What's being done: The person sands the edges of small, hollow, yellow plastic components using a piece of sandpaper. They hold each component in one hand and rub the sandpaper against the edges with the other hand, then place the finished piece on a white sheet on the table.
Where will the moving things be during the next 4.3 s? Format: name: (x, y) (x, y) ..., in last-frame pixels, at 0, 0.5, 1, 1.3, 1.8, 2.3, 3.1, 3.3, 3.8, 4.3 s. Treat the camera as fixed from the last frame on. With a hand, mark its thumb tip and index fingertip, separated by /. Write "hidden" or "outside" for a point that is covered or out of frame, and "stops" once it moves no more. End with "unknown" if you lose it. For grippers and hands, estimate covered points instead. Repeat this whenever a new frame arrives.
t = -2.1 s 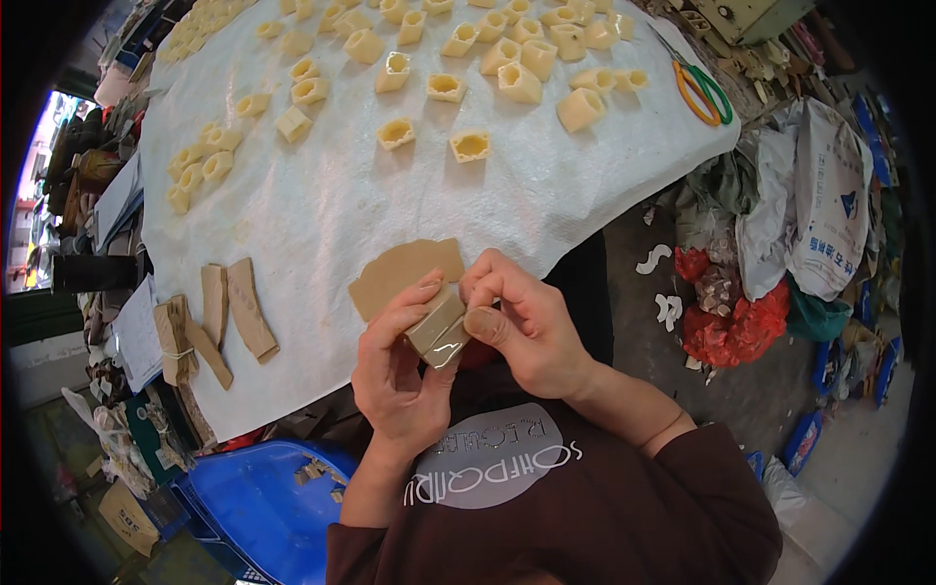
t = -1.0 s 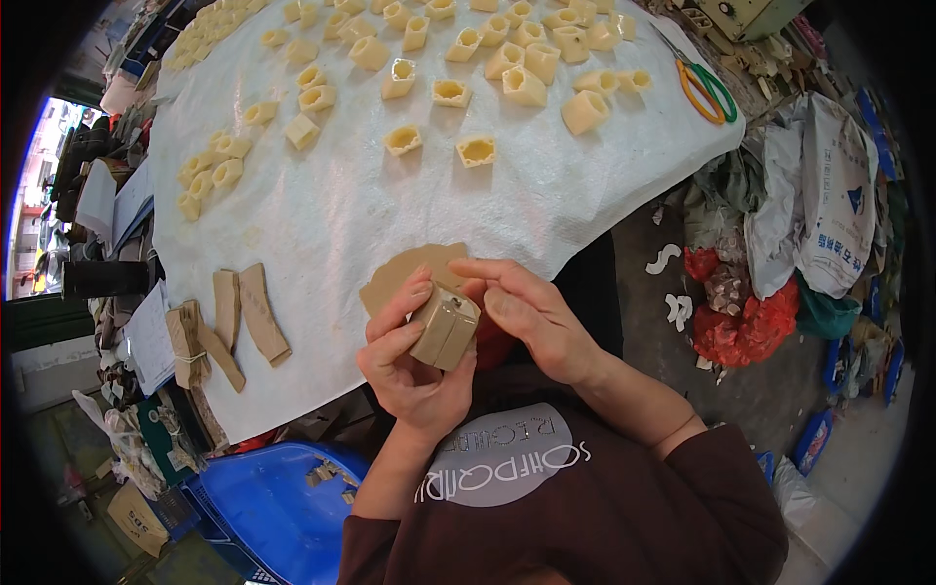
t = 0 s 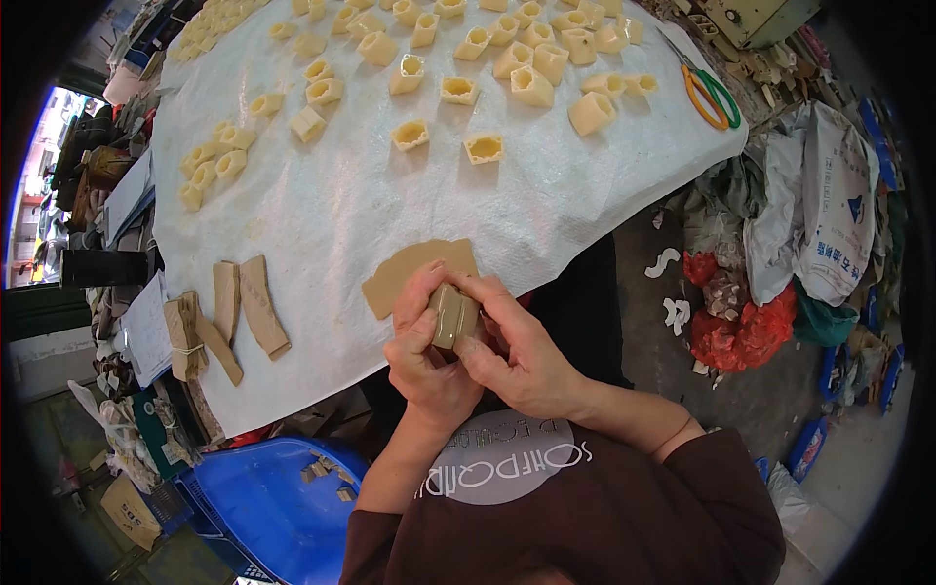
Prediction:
hollow plastic component with tan covering: (453, 317) (435, 313) (436, 313) (449, 314) (460, 319) (440, 327) (458, 325) (455, 335) stops
left hand: (489, 316)/(434, 319) (474, 314)/(411, 307) (464, 323)/(406, 297) (461, 346)/(417, 289) (473, 354)/(433, 288) (439, 369)/(439, 287) (464, 349)/(462, 284) (453, 359)/(468, 303) (431, 327)/(459, 291) (431, 323)/(448, 276)
right hand: (461, 345)/(449, 279) (480, 326)/(457, 272) (500, 284)/(473, 258) (469, 347)/(440, 278) (487, 326)/(453, 290) (484, 328)/(451, 258) (460, 324)/(436, 308) (476, 330)/(443, 311) (464, 344)/(441, 314) (461, 356)/(445, 311)

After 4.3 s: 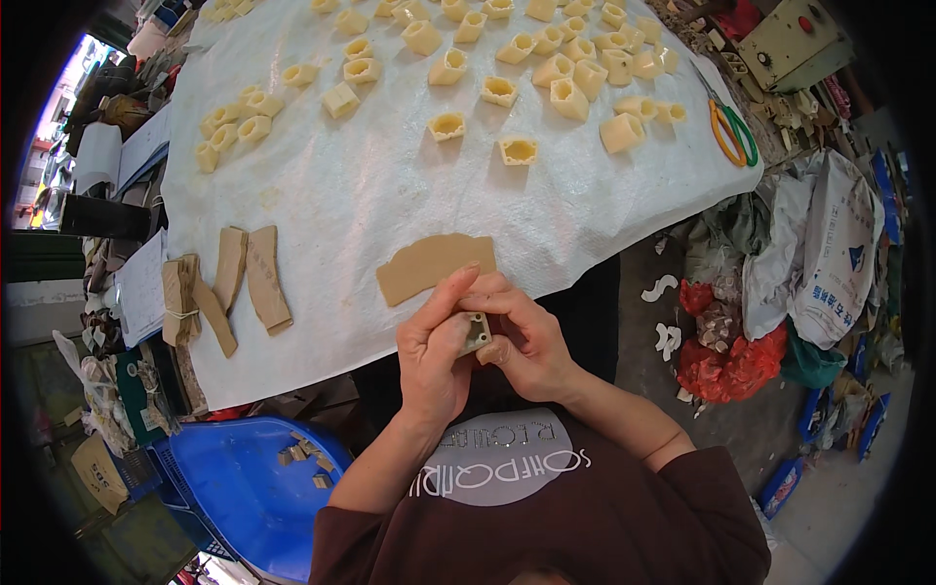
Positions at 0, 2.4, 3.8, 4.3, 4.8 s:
hollow plastic component with tan covering: (471, 333) (484, 310) (553, 346) (545, 340) (545, 334)
left hand: (449, 315)/(470, 270) (446, 311)/(474, 274) (483, 351)/(501, 305) (488, 339)/(513, 300) (487, 338)/(513, 299)
right hand: (474, 352)/(464, 304) (496, 320)/(485, 291) (504, 302)/(499, 329) (501, 305)/(495, 326) (508, 303)/(481, 306)

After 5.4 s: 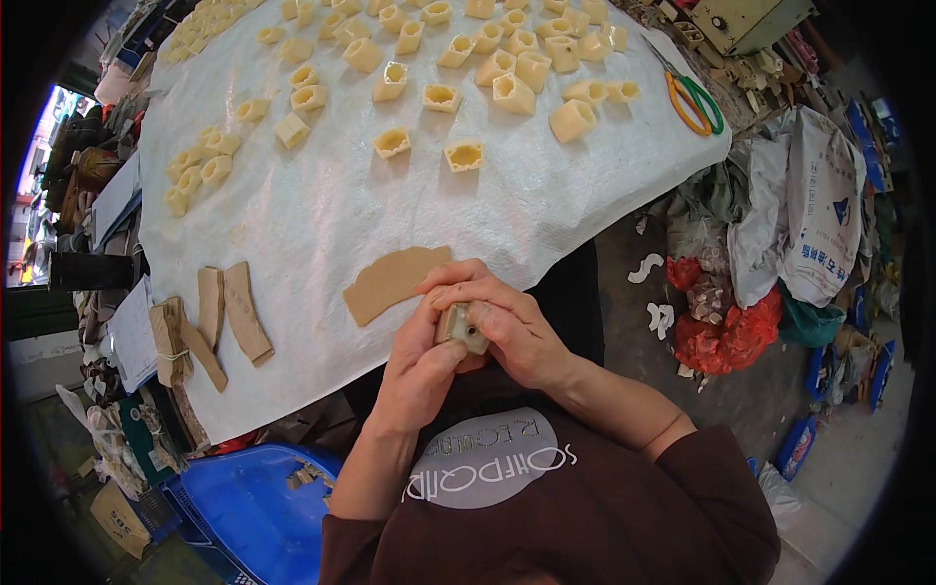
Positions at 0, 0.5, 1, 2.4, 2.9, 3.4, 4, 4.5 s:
hollow plastic component with tan covering: (464, 329) (451, 334) (421, 325) hidden (244, 478) stops
hollow yellow plastic component: (392, 143) (392, 143) (392, 143) (392, 143) (392, 143) (393, 138) (397, 351) (400, 362)
tan scalloped sheet: (395, 279) (395, 279) (395, 279) (373, 271) (495, 191) (541, 217) (453, 350) (449, 356)
left hand: (449, 334)/(473, 294) (415, 309)/(450, 284) (402, 303)/(446, 283) (252, 454)/(229, 458) (381, 302)/(379, 263) (390, 159)/(389, 115) (361, 350)/(401, 314) (374, 361)/(409, 328)
right hand: (473, 317)/(431, 299) (468, 323)/(420, 300) (461, 302)/(422, 278) (393, 284)/(388, 275) (501, 198)/(506, 187) (546, 217)/(543, 199) (444, 361)/(447, 340) (440, 363)/(448, 347)

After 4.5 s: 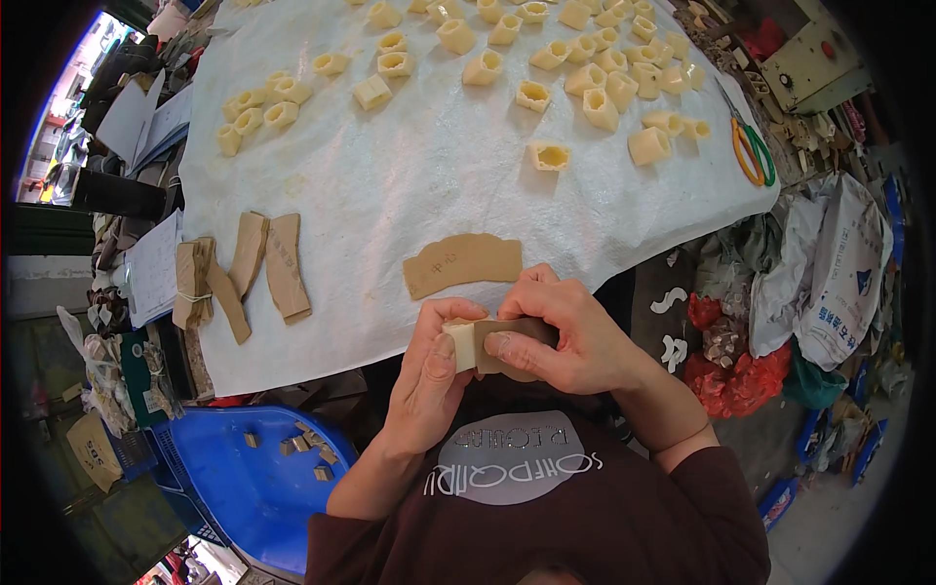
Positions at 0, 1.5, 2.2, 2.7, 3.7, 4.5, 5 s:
hollow yellow plastic component: (462, 345) (473, 344) (486, 347) (490, 341) (455, 301) (486, 351) (501, 346)
tan scalloped sheet: (513, 347) (524, 343) (528, 337) (527, 330) (485, 318) (557, 306) (559, 303)
left hand: (440, 339)/(474, 312) (451, 334)/(485, 308) (476, 345)/(492, 320) (474, 335)/(495, 313) (474, 319)/(444, 274) (502, 380)/(488, 329) (521, 385)/(494, 291)
right hand: (503, 352)/(511, 337) (506, 344)/(520, 336) (513, 338)/(516, 318) (517, 343)/(508, 313) (501, 372)/(503, 314) (535, 333)/(527, 320) (541, 334)/(530, 330)

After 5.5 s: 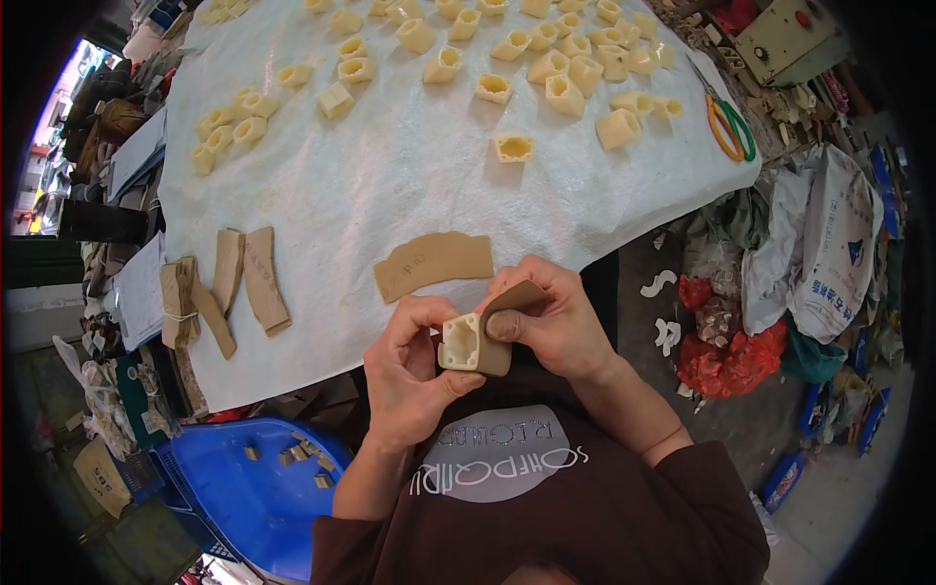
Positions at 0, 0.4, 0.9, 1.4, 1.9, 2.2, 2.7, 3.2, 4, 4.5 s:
hollow yellow plastic component: (462, 342) (452, 309) (458, 329) (454, 309) (459, 313) (452, 321) (459, 326) (458, 317) (471, 331) (485, 333)
tan scalloped sheet: (505, 316) (493, 303) (492, 322) (483, 313) (468, 298) (460, 306) (465, 315) (460, 313) (467, 337) (486, 339)
left hand: (489, 379)/(457, 317) (491, 338)/(441, 281) (480, 358)/(451, 305) (496, 326)/(442, 273) (488, 335)/(447, 279) (482, 337)/(452, 284) (493, 342)/(456, 291) (484, 339)/(446, 298) (503, 350)/(449, 319) (507, 339)/(463, 326)
right hand: (484, 326)/(497, 310) (482, 305)/(496, 290) (491, 311)/(498, 305) (484, 307)/(503, 293) (479, 322)/(495, 308) (467, 341)/(483, 319) (464, 344)/(491, 315) (481, 330)/(497, 313) (499, 314)/(465, 272) (495, 287)/(458, 268)

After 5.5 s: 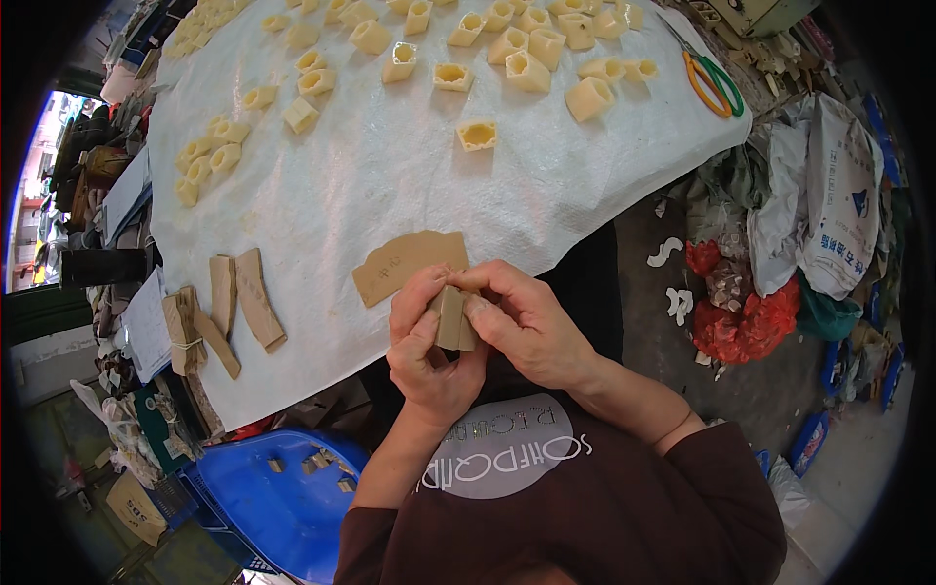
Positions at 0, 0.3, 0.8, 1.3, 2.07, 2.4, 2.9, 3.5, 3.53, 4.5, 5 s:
hollow yellow plastic component: (453, 319) (450, 315) (426, 304) (452, 318) (460, 325) (458, 314) (465, 316) (452, 331) (450, 327) (451, 320) (457, 325)
tan scalloped sheet: (453, 322) (450, 316) (424, 307) (447, 321) (460, 341) (461, 335) hidden hidden hidden hidden hidden
left hand: (482, 311)/(436, 318) (484, 312)/(430, 314) (463, 306)/(400, 294) (470, 351)/(426, 292) (461, 369)/(450, 263) (471, 353)/(443, 256) (460, 359)/(468, 262) (459, 337)/(482, 299) (457, 335)/(480, 296) (411, 304)/(445, 244) (416, 307)/(457, 258)
right hand: (472, 308)/(447, 290) (462, 331)/(442, 282) (468, 333)/(451, 268) (481, 325)/(448, 283) (483, 338)/(434, 290) (469, 342)/(438, 291) (487, 315)/(438, 285) (468, 337)/(453, 312) (468, 335)/(451, 308) (464, 347)/(448, 294) (466, 338)/(446, 323)

